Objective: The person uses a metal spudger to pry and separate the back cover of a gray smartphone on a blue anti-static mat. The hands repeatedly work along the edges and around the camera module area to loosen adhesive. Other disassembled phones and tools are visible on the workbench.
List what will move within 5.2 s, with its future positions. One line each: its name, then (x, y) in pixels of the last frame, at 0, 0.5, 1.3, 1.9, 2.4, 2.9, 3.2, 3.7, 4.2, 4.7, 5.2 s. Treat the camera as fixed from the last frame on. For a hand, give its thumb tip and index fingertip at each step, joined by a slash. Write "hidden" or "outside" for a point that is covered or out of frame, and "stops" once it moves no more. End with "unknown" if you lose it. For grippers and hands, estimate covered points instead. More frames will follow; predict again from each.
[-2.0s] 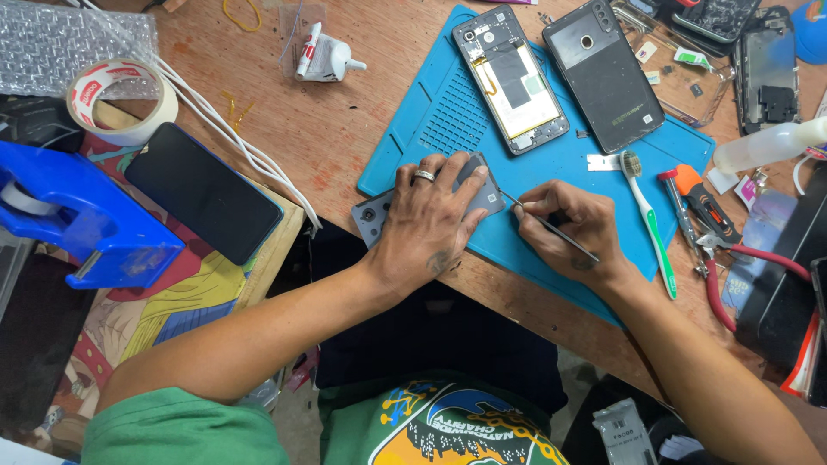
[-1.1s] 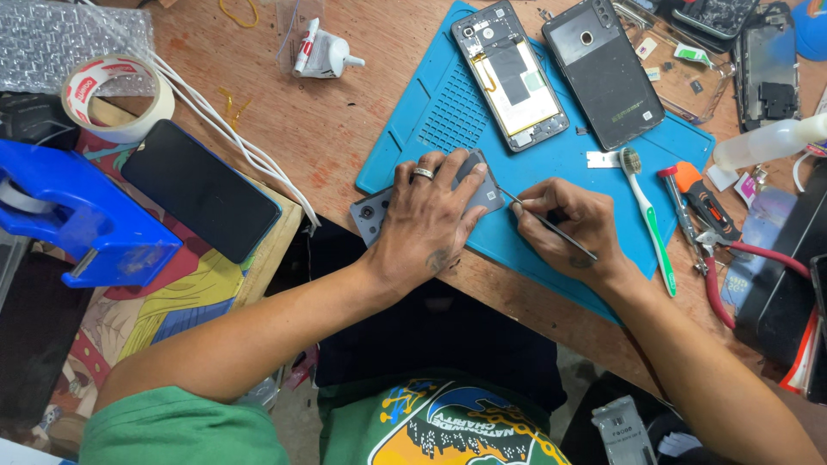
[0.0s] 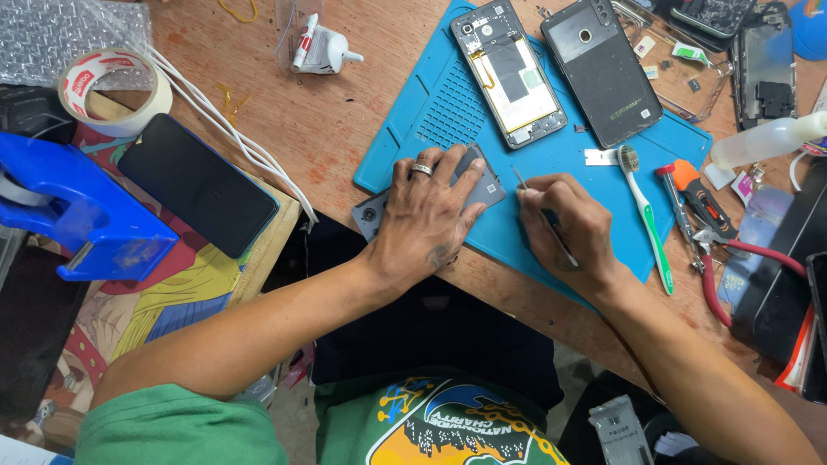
thin metal spudger (tweezers): (545, 218) (538, 227) (548, 221) (546, 219) (559, 218) (555, 237) (576, 219) (601, 193) (553, 216) (548, 220) (544, 217)
left hand: (483, 210)/(479, 163) (484, 209)/(479, 164) (484, 210)/(480, 163) (484, 211)/(480, 164) (482, 212)/(479, 163) (493, 216)/(496, 211) (515, 241)/(486, 251) (532, 352)/(518, 339) (484, 224)/(490, 190) (484, 228)/(490, 195) (487, 231)/(490, 196)
right hand: (522, 197)/(533, 201) (512, 208)/(531, 212) (517, 201)/(535, 209) (515, 200)/(533, 205) (521, 198)/(541, 202) (513, 231)/(533, 230) (544, 227)/(565, 223) (572, 189)/(586, 186) (522, 202)/(535, 200) (516, 201)/(532, 211) (510, 202)/(523, 206)

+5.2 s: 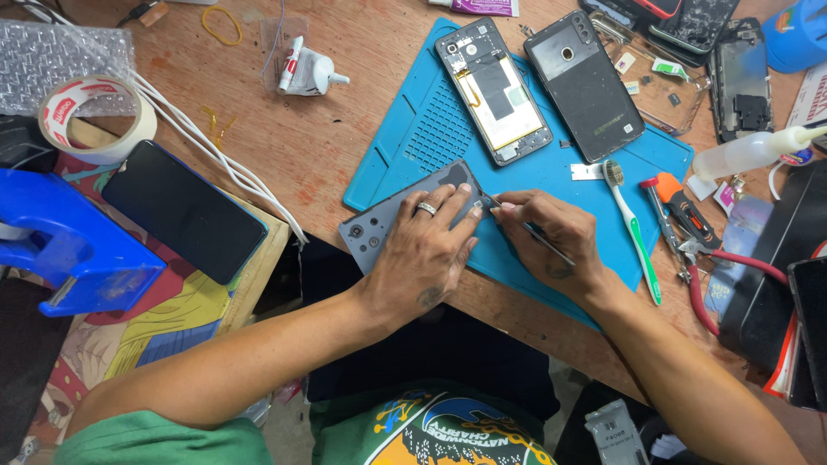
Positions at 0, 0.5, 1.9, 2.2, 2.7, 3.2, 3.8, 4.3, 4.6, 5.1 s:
thin metal spudger (tweezers): (530, 229) (556, 208) (567, 217) (566, 217) (561, 216) (555, 222) (555, 222) (551, 227) stops
left hand: (473, 245)/(476, 209) (479, 244)/(484, 223) (493, 192)/(481, 196) (477, 196)/(478, 198) (480, 174)/(466, 186) (489, 206)/(483, 200) (490, 188)/(478, 194) (488, 187)/(476, 194) (481, 188)/(474, 194) (471, 188)/(468, 193)
right hand: (496, 215)/(509, 219) (521, 196)/(530, 197) (526, 202)/(540, 201) (523, 203)/(538, 203) (521, 203)/(534, 203) (515, 209)/(527, 211) (514, 211)/(529, 213) (512, 215)/(525, 216) stops

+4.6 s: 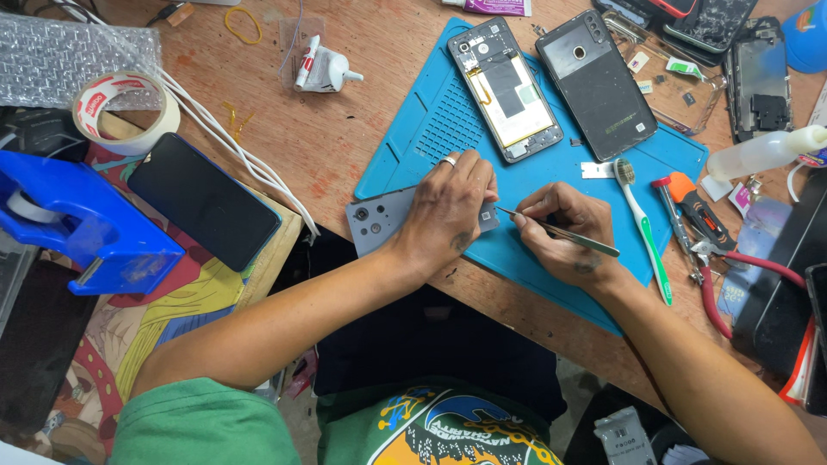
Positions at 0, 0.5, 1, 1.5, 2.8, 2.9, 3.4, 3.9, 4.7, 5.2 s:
thin metal spudger (tweezers): (557, 230) (558, 232) (547, 232) (551, 233) (584, 215) (583, 215) (587, 210) (582, 211) (547, 224) (538, 236)
left hand: (490, 189)/(482, 195) (480, 188)/(477, 193) (481, 190)/(479, 198) (472, 211)/(483, 209) (495, 208)/(501, 208) (496, 208)/(499, 207) (505, 196)/(502, 200) (526, 379)/(527, 381) (494, 231)/(474, 171) (496, 239)/(474, 176)
right hand: (519, 216)/(534, 218) (518, 217)/(531, 219) (508, 218)/(524, 221) (510, 219)/(526, 222) (541, 199)/(556, 204) (540, 201)/(555, 205) (548, 193)/(562, 197) (544, 196)/(556, 200) (517, 216)/(528, 213) (511, 222)/(527, 224)

